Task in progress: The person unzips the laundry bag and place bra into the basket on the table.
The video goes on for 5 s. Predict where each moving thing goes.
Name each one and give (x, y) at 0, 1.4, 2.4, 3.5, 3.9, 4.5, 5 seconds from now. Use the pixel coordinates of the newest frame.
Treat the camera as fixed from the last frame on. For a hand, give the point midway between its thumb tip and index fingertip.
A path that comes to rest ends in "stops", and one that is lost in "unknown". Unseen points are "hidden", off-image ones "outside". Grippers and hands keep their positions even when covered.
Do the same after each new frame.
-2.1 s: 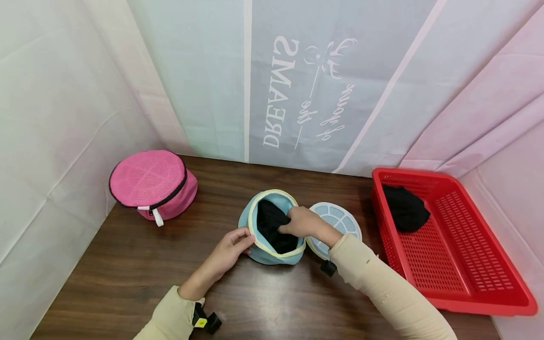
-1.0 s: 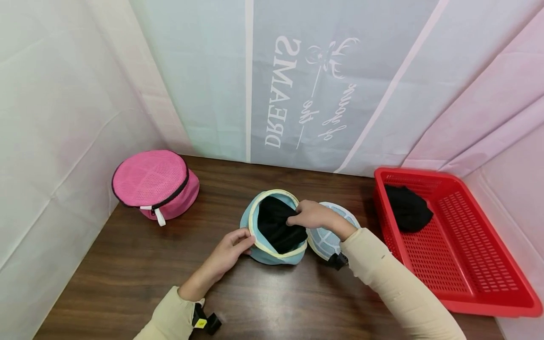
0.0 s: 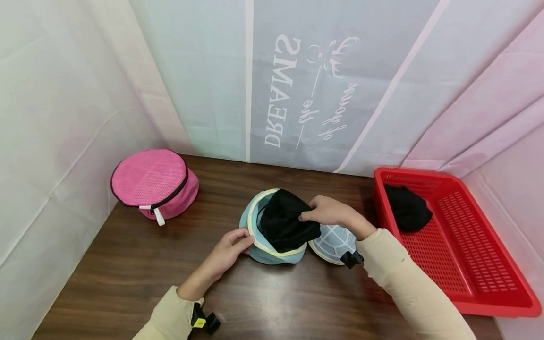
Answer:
black bra: (287, 221) (307, 207) (376, 168) (427, 185) (422, 192) (415, 199) (414, 202)
right hand: (314, 220) (332, 212) (399, 181) (449, 200) (446, 207) (424, 219) (417, 224)

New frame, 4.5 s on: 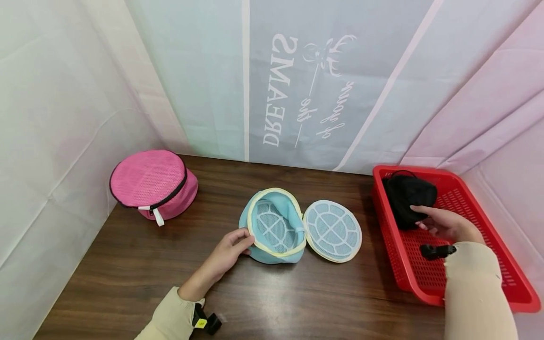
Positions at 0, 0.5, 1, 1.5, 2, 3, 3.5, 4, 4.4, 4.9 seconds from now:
right hand: (423, 216) (417, 221) (422, 221) (437, 216) (438, 203) (364, 226) (323, 257) (308, 270) (302, 269) (301, 265)

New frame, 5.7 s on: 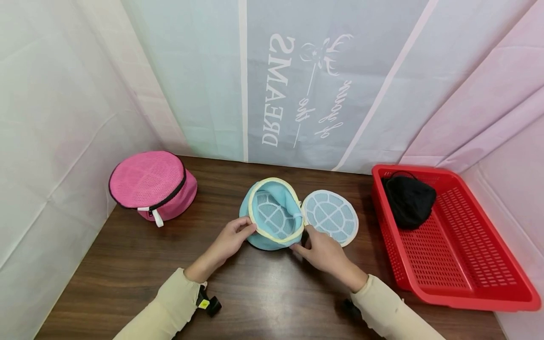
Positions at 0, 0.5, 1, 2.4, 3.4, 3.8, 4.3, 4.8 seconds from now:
light blue mesh laundry bag: (280, 214) (281, 206) (282, 199) (280, 185) stops
left hand: (259, 231) (262, 219) (264, 211) (263, 193) (257, 198) (239, 196) (172, 181) (105, 172)
right hand: (300, 244) (301, 233) (300, 222) (297, 206) stops

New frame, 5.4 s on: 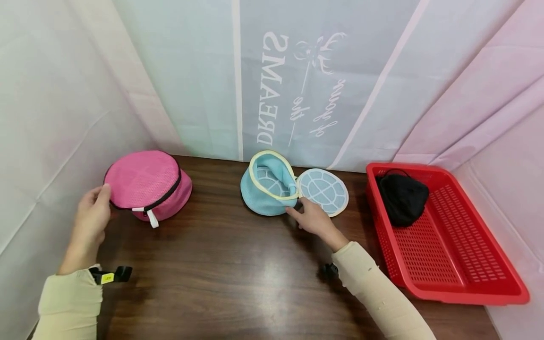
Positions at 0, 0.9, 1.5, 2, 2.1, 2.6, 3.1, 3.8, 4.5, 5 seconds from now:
pink mesh laundry bag: (147, 184) (149, 188) (164, 200) (175, 208) (178, 211) (201, 223) (212, 230) (224, 236) (251, 240) (272, 239)
left hand: (105, 187) (115, 194) (130, 200) (143, 207) (147, 208) (172, 215) (185, 222) (200, 222) (227, 228) (244, 235)
right hand: (293, 208) (293, 209) (294, 210) (296, 231) (294, 236) (265, 236) (253, 242) (261, 250) (289, 254) (312, 244)

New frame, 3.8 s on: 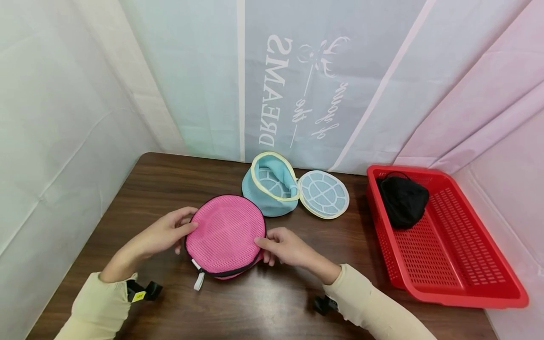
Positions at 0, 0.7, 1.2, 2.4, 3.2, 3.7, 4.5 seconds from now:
pink mesh laundry bag: (225, 236) (252, 241) (273, 240) (275, 243) (276, 238) stops
left hand: (203, 222) (229, 228) (246, 235) (251, 278) (255, 275) (253, 274) (257, 277)
right hand: (262, 250) (290, 255) (313, 245) (315, 242) (314, 231) (310, 248) (283, 296)

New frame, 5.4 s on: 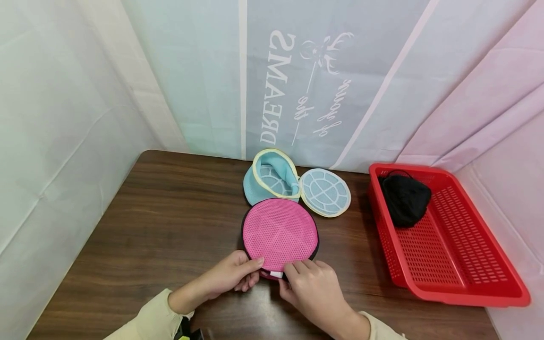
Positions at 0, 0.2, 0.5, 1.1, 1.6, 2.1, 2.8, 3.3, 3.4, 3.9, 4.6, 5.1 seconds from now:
left hand: (260, 276) (260, 276) (260, 275) (265, 276) (271, 277) (271, 279) (271, 280) (271, 280) (270, 280) (267, 280) (264, 281) (261, 282)
right hand: (292, 283) (293, 283) (293, 285) (298, 287) (299, 290) (298, 290) (299, 289) (301, 289) (302, 289) (311, 286) (325, 279) (335, 269)

